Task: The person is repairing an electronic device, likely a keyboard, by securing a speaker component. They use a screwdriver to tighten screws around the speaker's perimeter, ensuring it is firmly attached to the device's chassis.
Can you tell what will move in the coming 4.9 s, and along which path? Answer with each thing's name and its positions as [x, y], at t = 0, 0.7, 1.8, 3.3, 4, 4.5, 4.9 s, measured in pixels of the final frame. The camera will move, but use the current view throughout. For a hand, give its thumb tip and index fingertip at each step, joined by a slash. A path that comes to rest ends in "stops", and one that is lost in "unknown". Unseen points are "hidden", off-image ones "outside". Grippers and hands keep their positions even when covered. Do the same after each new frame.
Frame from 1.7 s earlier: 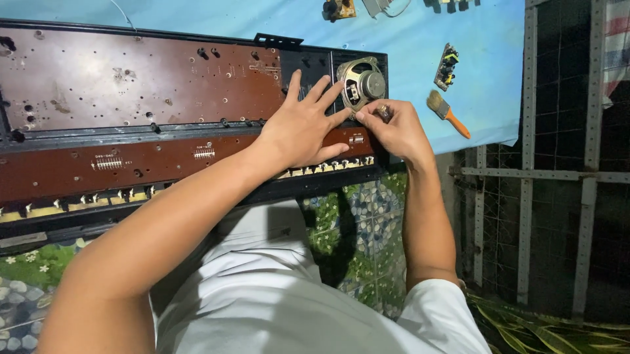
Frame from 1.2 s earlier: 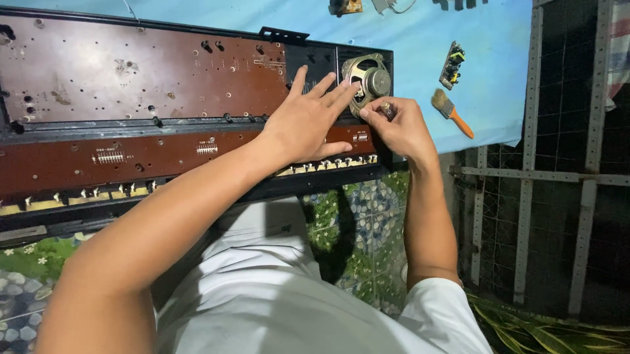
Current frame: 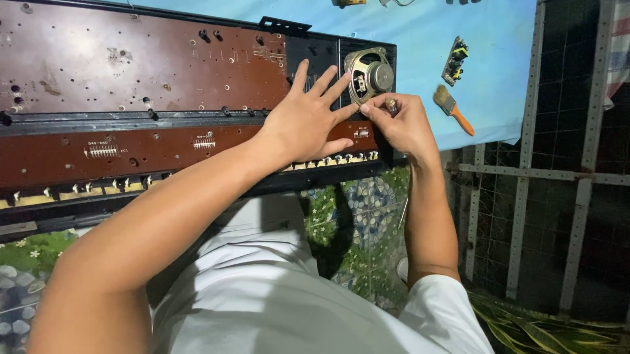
clear-handled screwdriver with brass cap: [391, 105] [391, 102] [397, 103] [429, 113] [388, 119] stops
left hand: [348, 142]/[351, 102] [348, 141]/[360, 95] [353, 114]/[359, 105] [354, 112]/[358, 108] stops
right hand: [365, 110]/[364, 111] [364, 109]/[368, 112] [365, 111]/[371, 116] [436, 97]/[429, 91] [390, 117]/[392, 108] [389, 120]/[392, 112] [389, 124]/[391, 117]

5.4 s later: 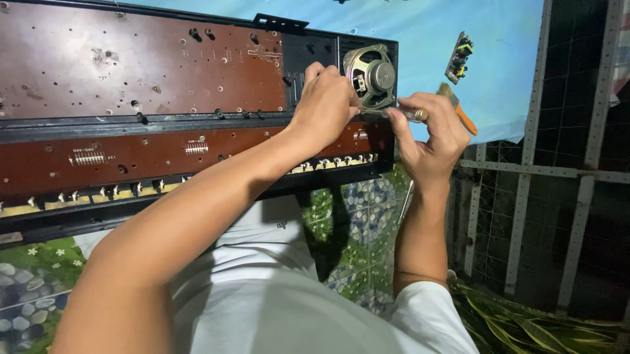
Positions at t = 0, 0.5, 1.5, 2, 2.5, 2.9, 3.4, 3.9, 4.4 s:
clear-handled screwdriver with brass cap: [394, 113] [399, 101] [395, 97] [397, 100] [392, 104] [389, 108] [390, 106] [392, 100] [392, 97]
right hand: [390, 107]/[404, 100] [395, 92]/[407, 88] [385, 88]/[410, 70] [388, 92]/[414, 76] [387, 103]/[403, 84] [381, 102]/[396, 93] [378, 101]/[395, 79] [381, 97]/[401, 71] [383, 91]/[403, 73]

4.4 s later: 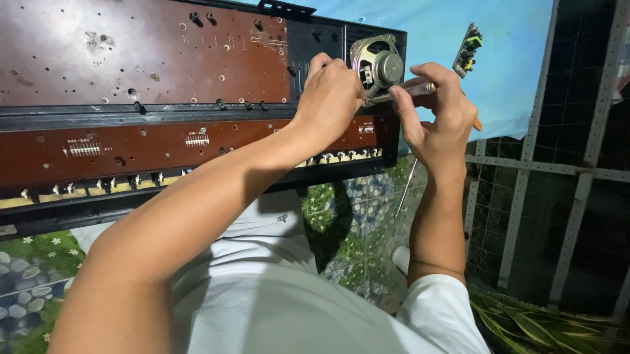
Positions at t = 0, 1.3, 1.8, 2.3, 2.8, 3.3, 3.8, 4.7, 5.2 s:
clear-handled screwdriver with brass cap: [404, 92] [452, 90] [448, 40] [455, 32] [449, 30] [446, 33] [449, 21] [440, 23] [435, 23]
left hand: [358, 102]/[359, 98] [345, 84]/[348, 79] [346, 85]/[347, 83] [344, 86]/[344, 85] stops
right hand: [395, 86]/[418, 68] [453, 79]/[464, 59] [467, 30]/[478, 15] [479, 22]/[491, 8] [468, 21]/[480, 9] [465, 19]/[467, 21] [465, 2]/[474, 1] [450, 9]/[464, 11] [447, 2]/[463, 10]

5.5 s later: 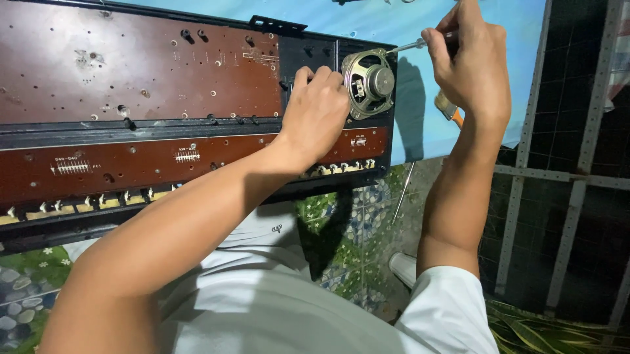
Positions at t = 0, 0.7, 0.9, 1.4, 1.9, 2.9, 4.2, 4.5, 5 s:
clear-handled screwdriver with brass cap: [423, 42] [419, 41] [425, 38] [394, 54] [391, 54] [387, 49] [388, 79] [390, 80] [376, 118]
right hand: [429, 30]/[445, 30] [418, 38]/[432, 33] [424, 30]/[440, 25] [392, 35]/[406, 50] [392, 32]/[408, 52] [381, 45]/[401, 34] [358, 92]/[368, 64] [359, 90]/[371, 60] [354, 123]/[353, 112]

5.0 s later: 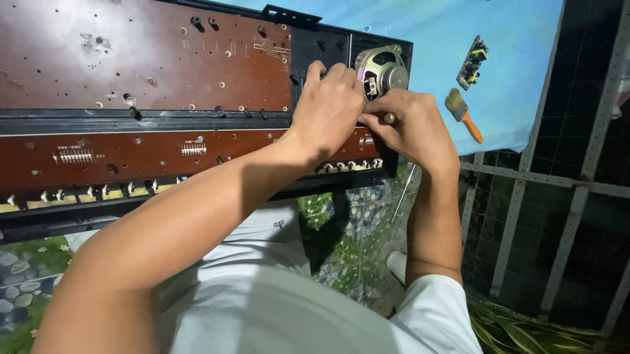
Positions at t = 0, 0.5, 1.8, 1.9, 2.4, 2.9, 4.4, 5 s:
clear-handled screwdriver with brass cap: [390, 118] [381, 112] [409, 117] [415, 115] [407, 123] [402, 118] stops
right hand: [367, 121]/[367, 110] [370, 119]/[374, 114] [385, 111]/[390, 111] [386, 109]/[391, 106] [376, 118]/[375, 103] [371, 118]/[373, 108] stops

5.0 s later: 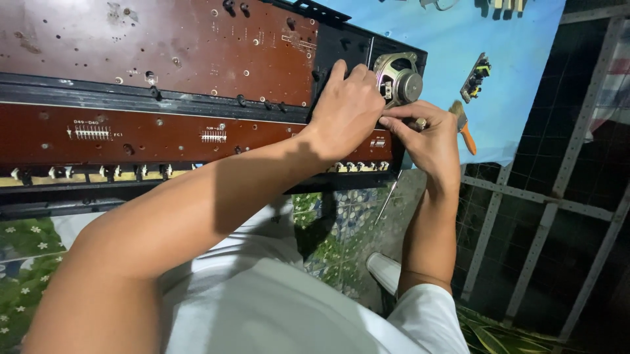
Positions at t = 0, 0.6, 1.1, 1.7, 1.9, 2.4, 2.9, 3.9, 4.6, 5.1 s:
clear-handled screwdriver with brass cap: [420, 124] [416, 126] [400, 124] [446, 142] [443, 140] [441, 144] [415, 125] [512, 160] [494, 144] [484, 135]
left hand: [364, 97]/[361, 94] [365, 99]/[361, 96] [365, 107]/[366, 108] [358, 117]/[361, 122] [361, 119]/[367, 121] [359, 108]/[363, 109] [355, 90]/[361, 93] [367, 76]/[368, 81] stops
right hand: [384, 122]/[387, 114] [384, 122]/[387, 114] [391, 133]/[390, 126] [387, 128]/[397, 123] [388, 130]/[392, 128] [385, 126]/[391, 126] [389, 135]/[393, 131] [503, 147]/[583, 135] [486, 127]/[551, 112] [476, 121]/[534, 103]

